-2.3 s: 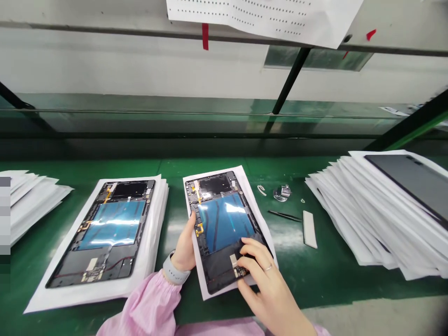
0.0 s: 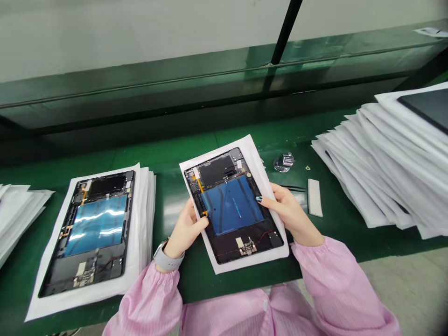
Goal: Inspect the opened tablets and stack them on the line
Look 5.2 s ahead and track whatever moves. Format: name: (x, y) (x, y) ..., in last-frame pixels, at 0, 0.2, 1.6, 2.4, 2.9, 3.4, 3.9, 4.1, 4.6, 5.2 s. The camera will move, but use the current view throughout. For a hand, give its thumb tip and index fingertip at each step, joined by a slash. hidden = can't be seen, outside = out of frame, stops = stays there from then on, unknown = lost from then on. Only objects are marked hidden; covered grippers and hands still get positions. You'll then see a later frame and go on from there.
opened tablet on white foam sheet: (231, 204) (231, 204) (224, 212) (230, 216) (232, 217) (237, 221) (237, 223) (237, 223) (233, 218) (228, 214)
right hand: (256, 198)/(251, 190) (256, 200)/(250, 190) (254, 202)/(254, 174) (262, 206)/(254, 192) (265, 207)/(256, 195) (270, 210)/(259, 192) (271, 212)/(261, 196) (272, 213)/(262, 197) (263, 202)/(254, 191) (258, 198)/(248, 189)

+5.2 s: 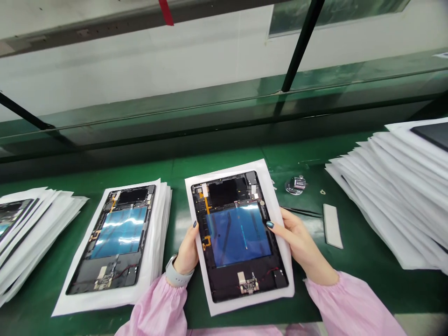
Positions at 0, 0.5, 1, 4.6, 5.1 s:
left hand: (200, 222)/(209, 219) (200, 219)/(211, 218) (202, 217)/(212, 218) (227, 236)/(243, 227) (227, 230)/(243, 218)

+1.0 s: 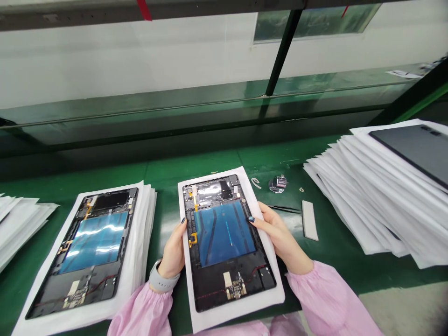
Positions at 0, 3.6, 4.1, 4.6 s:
opened gray-backed tablet on white foam sheet: (417, 149) hidden hidden (247, 168)
left hand: (187, 219)/(198, 219) (213, 236)/(229, 226) (213, 230)/(229, 218) (214, 225)/(223, 210)

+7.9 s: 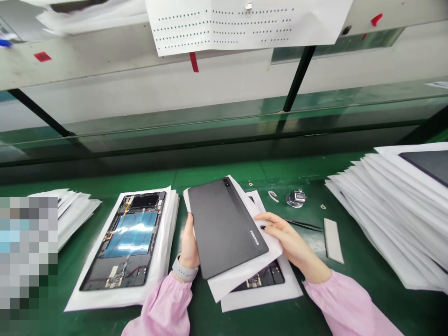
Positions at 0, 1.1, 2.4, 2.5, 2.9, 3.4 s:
left hand: (192, 212)/(210, 207) (196, 213)/(216, 211) (207, 220)/(216, 220) stops
right hand: (260, 230)/(255, 219) (260, 235)/(263, 242) (279, 225)/(280, 225) (279, 222)/(278, 219) (269, 213)/(258, 227) (270, 211)/(249, 224)

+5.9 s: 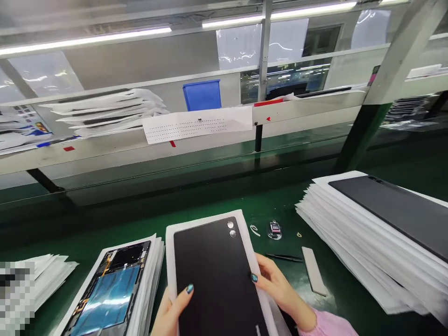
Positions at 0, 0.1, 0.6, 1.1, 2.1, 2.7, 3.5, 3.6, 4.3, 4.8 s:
opened gray-backed tablet on white foam sheet: (216, 280) (218, 293) (224, 308) (223, 307) (217, 288) (212, 265) (220, 246) (208, 267) stops
right hand: (251, 276)/(239, 261) (257, 264)/(243, 257) (258, 271)/(248, 265) (259, 270)/(253, 260) (255, 252)/(257, 246) (242, 264)/(253, 276) (244, 281)/(233, 274) (239, 293)/(220, 298) (237, 263)/(232, 258) (235, 270)/(231, 270)

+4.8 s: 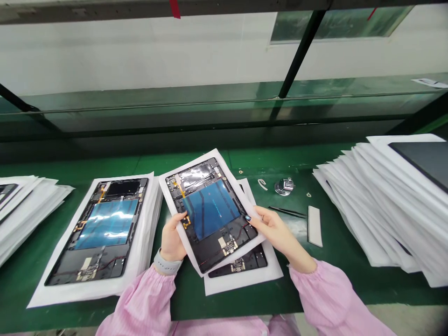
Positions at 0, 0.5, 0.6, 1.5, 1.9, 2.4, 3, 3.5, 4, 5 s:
opened gray-backed tablet on white foam sheet: (211, 212) (217, 217) (217, 217) (227, 227) (229, 221) (229, 222) (233, 226) (237, 227) (238, 225) (244, 228)
left hand: (188, 213)/(192, 210) (192, 214)/(197, 211) (192, 215)/(197, 212) (203, 222)/(204, 224) (200, 216)/(207, 212) (199, 213)/(205, 212) (203, 216)/(211, 219) (209, 231)/(211, 217) (213, 233)/(211, 204) (210, 231)/(212, 206)
right hand: (245, 219)/(239, 217) (246, 222)/(238, 213) (246, 222)/(238, 213) (248, 217)/(242, 216) (251, 214)/(243, 210) (256, 213)/(246, 207) (254, 214)/(246, 206) (257, 212)/(251, 201) (256, 214)/(251, 204) (261, 208)/(255, 202)

